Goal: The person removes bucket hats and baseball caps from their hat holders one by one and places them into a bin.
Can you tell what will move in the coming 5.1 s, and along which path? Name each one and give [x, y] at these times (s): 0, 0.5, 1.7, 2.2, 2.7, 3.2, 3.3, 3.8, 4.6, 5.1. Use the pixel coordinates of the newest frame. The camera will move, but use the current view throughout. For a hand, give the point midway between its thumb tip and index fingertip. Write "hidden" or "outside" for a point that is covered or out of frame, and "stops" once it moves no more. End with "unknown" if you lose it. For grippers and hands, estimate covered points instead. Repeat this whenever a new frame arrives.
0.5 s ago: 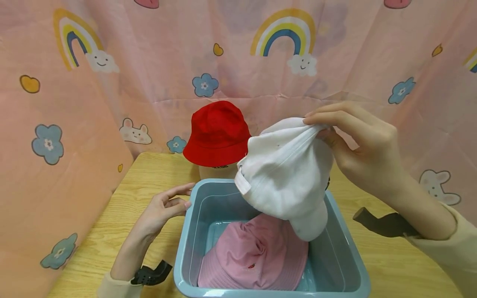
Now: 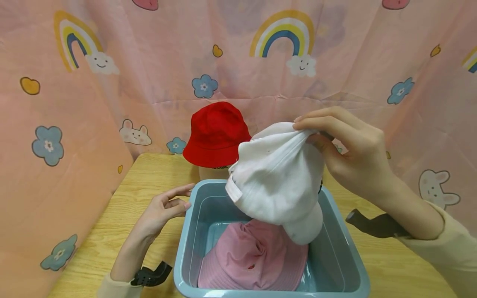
white baseball cap with black logo: [277, 179] [274, 186] [261, 226] [256, 233] [258, 241] [261, 248] stops
right hand: [309, 130] [304, 139] [278, 187] [264, 203] [258, 207] [247, 220] [245, 223] [249, 229] [254, 249] [250, 254]

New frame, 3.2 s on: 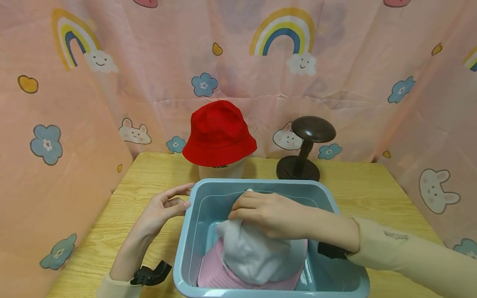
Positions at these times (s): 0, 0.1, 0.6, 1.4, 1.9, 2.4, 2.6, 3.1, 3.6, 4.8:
right hand: [247, 219] [245, 223] [249, 228] [254, 248] [250, 253] [248, 257] [249, 254] [254, 243] [251, 231] [243, 198]

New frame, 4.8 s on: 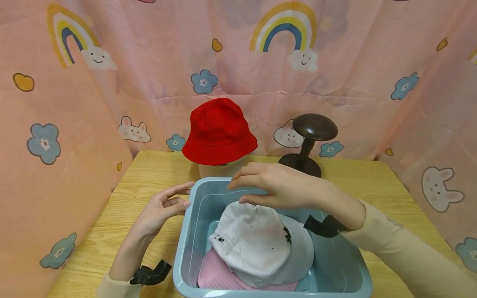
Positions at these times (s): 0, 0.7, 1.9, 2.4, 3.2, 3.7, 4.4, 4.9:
right hand: [243, 197] [242, 177] [230, 144] [228, 134] [221, 117] [217, 109] [215, 105] [217, 103]

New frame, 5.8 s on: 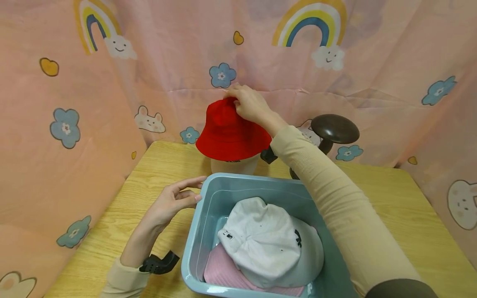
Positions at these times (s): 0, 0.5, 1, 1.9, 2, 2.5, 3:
red bucket hat: [233, 132] [232, 132] [232, 132] [233, 132] [233, 132] [234, 123] [243, 113]
right hand: [237, 100] [237, 102] [239, 100] [247, 98] [247, 98] [248, 88] [254, 78]

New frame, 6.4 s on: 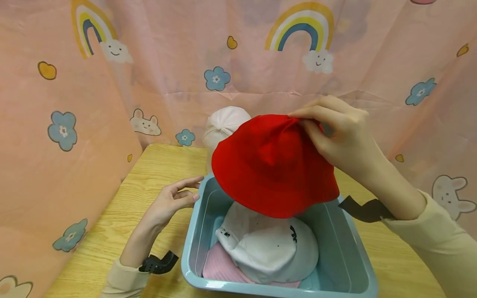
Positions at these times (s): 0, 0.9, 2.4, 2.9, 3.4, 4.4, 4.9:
red bucket hat: [274, 166] [277, 199] [258, 231] [255, 234] [253, 247] [260, 250] [259, 250]
right hand: [303, 117] [304, 149] [286, 228] [284, 250] [281, 241] [266, 239] [263, 251]

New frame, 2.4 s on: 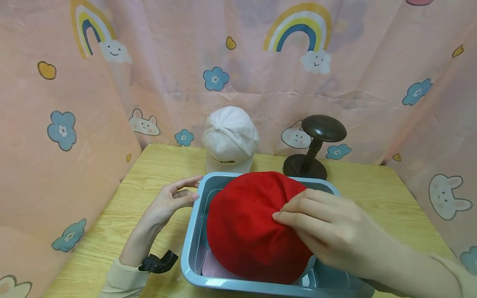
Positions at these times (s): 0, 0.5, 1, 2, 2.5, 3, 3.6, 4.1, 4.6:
red bucket hat: [259, 227] [256, 231] [254, 243] [260, 247] [259, 247] [260, 247] [258, 249] [258, 249] [261, 246]
right hand: [286, 225] [284, 246] [281, 237] [266, 237] [263, 249] [261, 248] stops

